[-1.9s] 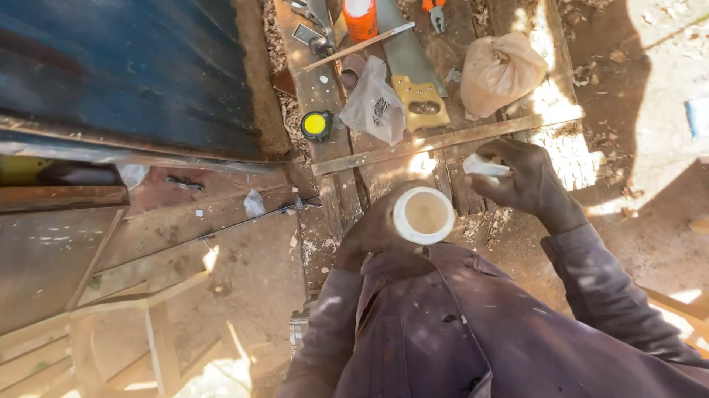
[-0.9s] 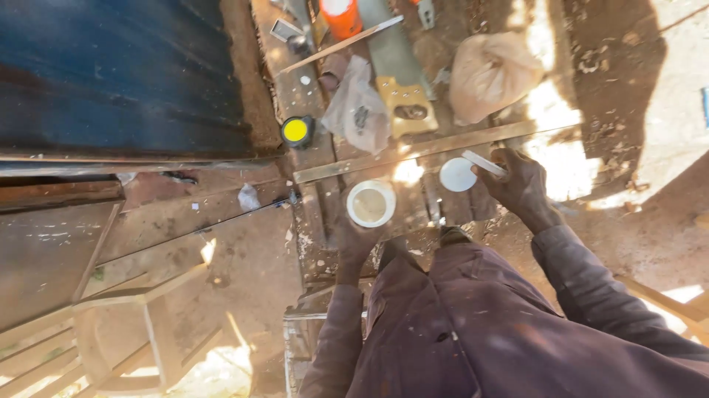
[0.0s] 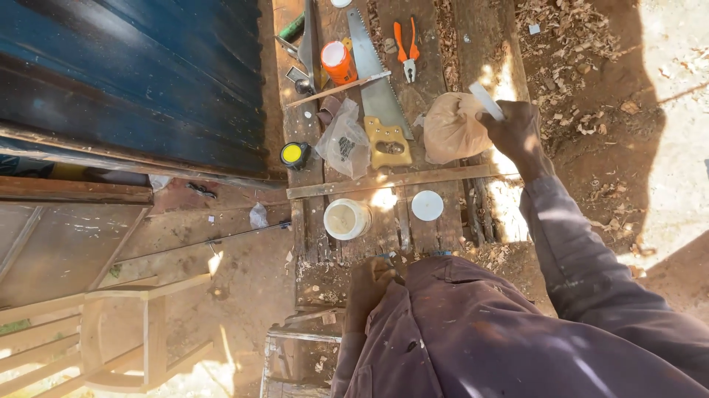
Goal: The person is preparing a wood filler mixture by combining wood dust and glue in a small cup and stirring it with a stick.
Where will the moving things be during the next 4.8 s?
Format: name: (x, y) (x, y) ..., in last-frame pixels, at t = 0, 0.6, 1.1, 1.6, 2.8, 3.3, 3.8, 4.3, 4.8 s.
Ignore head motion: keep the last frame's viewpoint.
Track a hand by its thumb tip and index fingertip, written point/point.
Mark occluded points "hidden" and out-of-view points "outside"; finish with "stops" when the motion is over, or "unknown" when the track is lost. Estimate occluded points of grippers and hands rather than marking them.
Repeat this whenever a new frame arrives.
flat white-tipped stirring stick: (491, 106) (511, 176) (493, 209) (491, 164) (540, 139) (555, 154) (525, 167) (509, 171) (467, 220)
beige plastic bag of wood dust: (455, 127) (471, 146) (466, 155) (462, 161) (471, 159) (476, 160) (483, 155) (478, 164) (486, 162)
left hand: (397, 273)/(389, 264) (475, 177)/(472, 184) (476, 177)/(469, 181) (470, 180)/(464, 177) (426, 184)/(421, 181) (425, 201)/(422, 195) (464, 189)/(462, 182) (428, 212)/(432, 208) (459, 187)/(456, 192)
right hand: (485, 115)/(488, 122) (498, 175)/(502, 177) (488, 215)/(479, 214) (488, 159)/(482, 156) (516, 146)/(512, 153) (541, 164)/(534, 169) (507, 165)/(504, 181) (484, 172)/(486, 178) (463, 209)/(453, 209)

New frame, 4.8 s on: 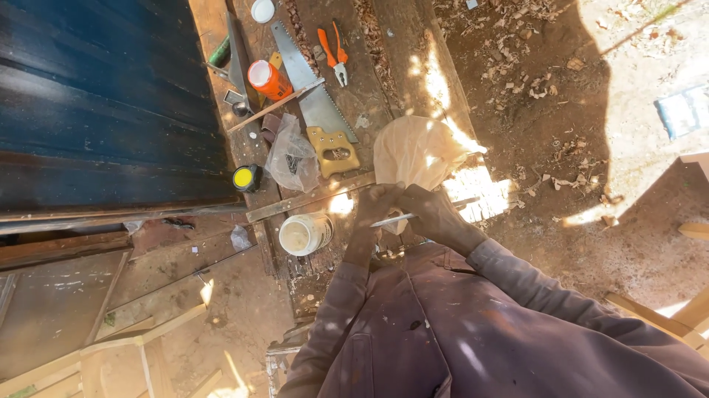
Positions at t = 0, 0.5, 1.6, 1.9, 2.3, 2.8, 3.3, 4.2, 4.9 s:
flat white-tipped stirring stick: (408, 217) (429, 191) (471, 179) (379, 197) (351, 240) (349, 254) (333, 268) (334, 266) (339, 266)
left hand: (401, 184)/(400, 188) (406, 170)/(406, 176) (383, 165)/(371, 181) (379, 206)/(385, 210) (313, 240)/(331, 241) (317, 249)/(329, 256) (302, 267)/(315, 274) (314, 264)/(326, 269) (314, 263)/(326, 269)
right hand: (402, 207)/(393, 208) (415, 202)/(422, 202) (466, 193)/(476, 193) (393, 209)/(389, 206) (419, 168)/(415, 169) (393, 177)/(384, 166) (414, 139)/(417, 147) (419, 152)/(412, 148) (408, 165)/(417, 165)

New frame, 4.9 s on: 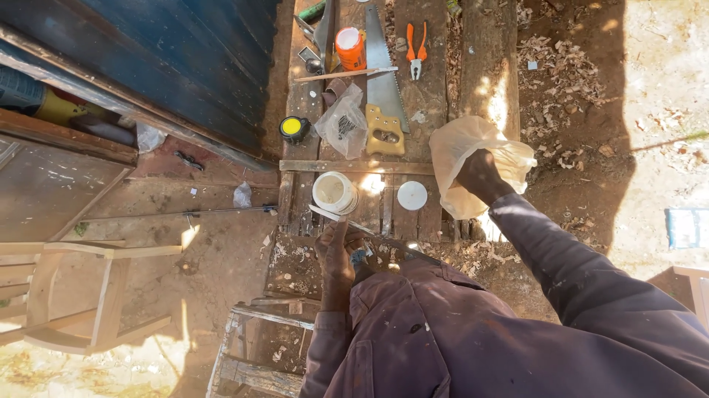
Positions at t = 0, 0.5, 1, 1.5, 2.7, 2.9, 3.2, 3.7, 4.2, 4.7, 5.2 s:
flat white-tipped stirring stick: (366, 230) (366, 230) (366, 230) (364, 230) (335, 219) (321, 215) (298, 214) (285, 217) (280, 218) (289, 220) (296, 221)
left hand: (344, 219)/(352, 229) (340, 219)/(348, 230) (340, 219)/(347, 228) (339, 220)/(347, 229) (307, 208)/(314, 218) (293, 204)/(301, 213) (275, 201)/(285, 210) (262, 204)/(272, 215) (258, 204)/(268, 214) (266, 209)/(276, 218) (279, 216)/(287, 222)
right hand: (453, 168)/(461, 171) (470, 134)/(471, 143) (462, 150)/(473, 148) (466, 158)/(467, 154) (479, 169)/(485, 156) (487, 174)/(495, 165) (427, 190)/(429, 190) (330, 188)/(331, 169) (318, 187)/(327, 179) (318, 167)/(319, 163) (483, 201)/(482, 205)

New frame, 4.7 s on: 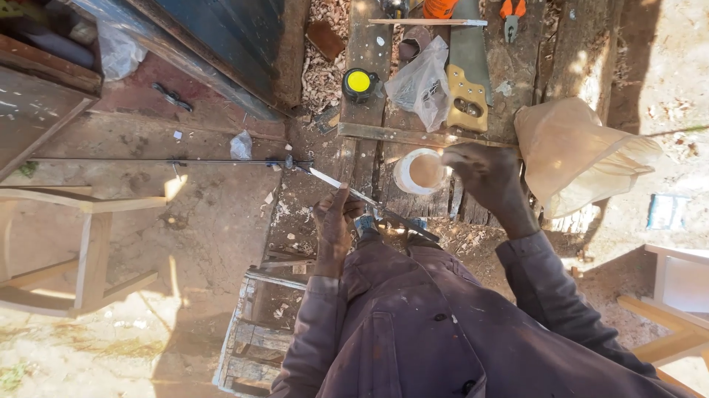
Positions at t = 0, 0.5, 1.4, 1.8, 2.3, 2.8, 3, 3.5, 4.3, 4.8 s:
flat white-tipped stirring stick: (370, 201) (382, 204) (403, 218) (405, 220) (402, 220) (384, 214) (373, 214) (350, 206) (371, 189) (443, 173)
left hand: (345, 188)/(352, 198) (364, 197)/(371, 205) (375, 207)/(377, 220) (374, 210)/(378, 222) (375, 209)/(381, 217) (358, 203)/(366, 210) (351, 205)/(359, 216) (326, 192)/(332, 204) (346, 166)/(352, 178) (396, 165)/(398, 172)
right hand: (445, 152)/(442, 146) (616, 206)/(609, 209) (540, 161)/(546, 156) (528, 161)/(535, 150) (595, 180)/(598, 178) (556, 188)/(558, 180) (478, 173)/(482, 155) (427, 167)/(426, 154) (423, 173)/(429, 173) (479, 212)/(474, 201)

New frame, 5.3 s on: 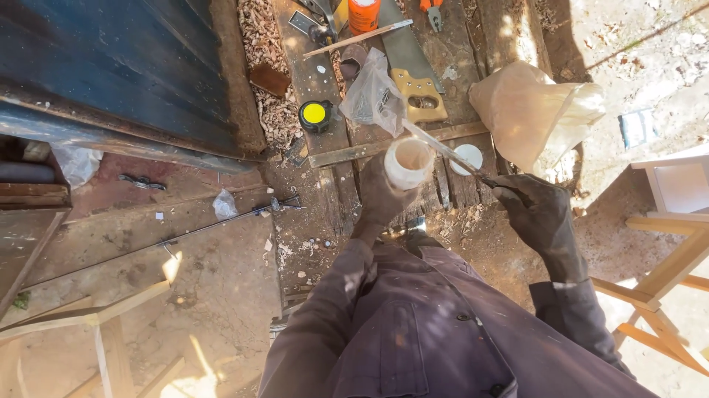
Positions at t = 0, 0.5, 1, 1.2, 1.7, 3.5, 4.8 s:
white plastic cup: (409, 163) (405, 172) (389, 183) (395, 174) (404, 170) stops
flat white-tipped stirring stick: (452, 156) (467, 155) (478, 166) (477, 163) (520, 156) (499, 159) (504, 162)
orange glue bottle: (363, 13) (363, 13) (363, 13) (363, 13) (363, 13) (359, 124) (406, 170)
left hand: (418, 187)/(390, 153) (415, 196)/(382, 159) (408, 200)/(376, 167) (407, 197)/(367, 168) (348, 82)/(352, 92) (380, 138)/(351, 103) (409, 188)/(402, 152)
right hand: (501, 191)/(497, 179) (516, 189)/(513, 177) (528, 194)/(527, 181) (529, 192)/(527, 175) (557, 201)/(554, 193) (538, 203)/(536, 195) (543, 179)/(530, 171)

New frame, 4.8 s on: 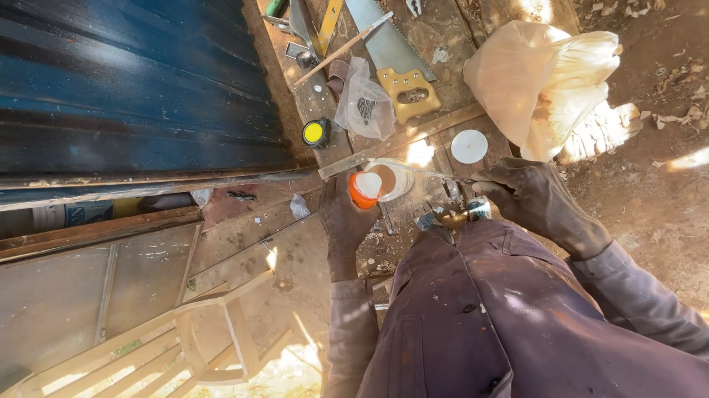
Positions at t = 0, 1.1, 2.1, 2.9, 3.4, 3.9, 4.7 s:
flat white-tipped stirring stick: (438, 175) (424, 182) (431, 183) (422, 203) (426, 194) stops
right hand: (477, 188)/(473, 179) (468, 193)/(467, 184) (472, 201)/(471, 184) (466, 216)/(463, 203) (464, 206)/(463, 197) (463, 209)/(464, 199) (468, 203)/(461, 193)

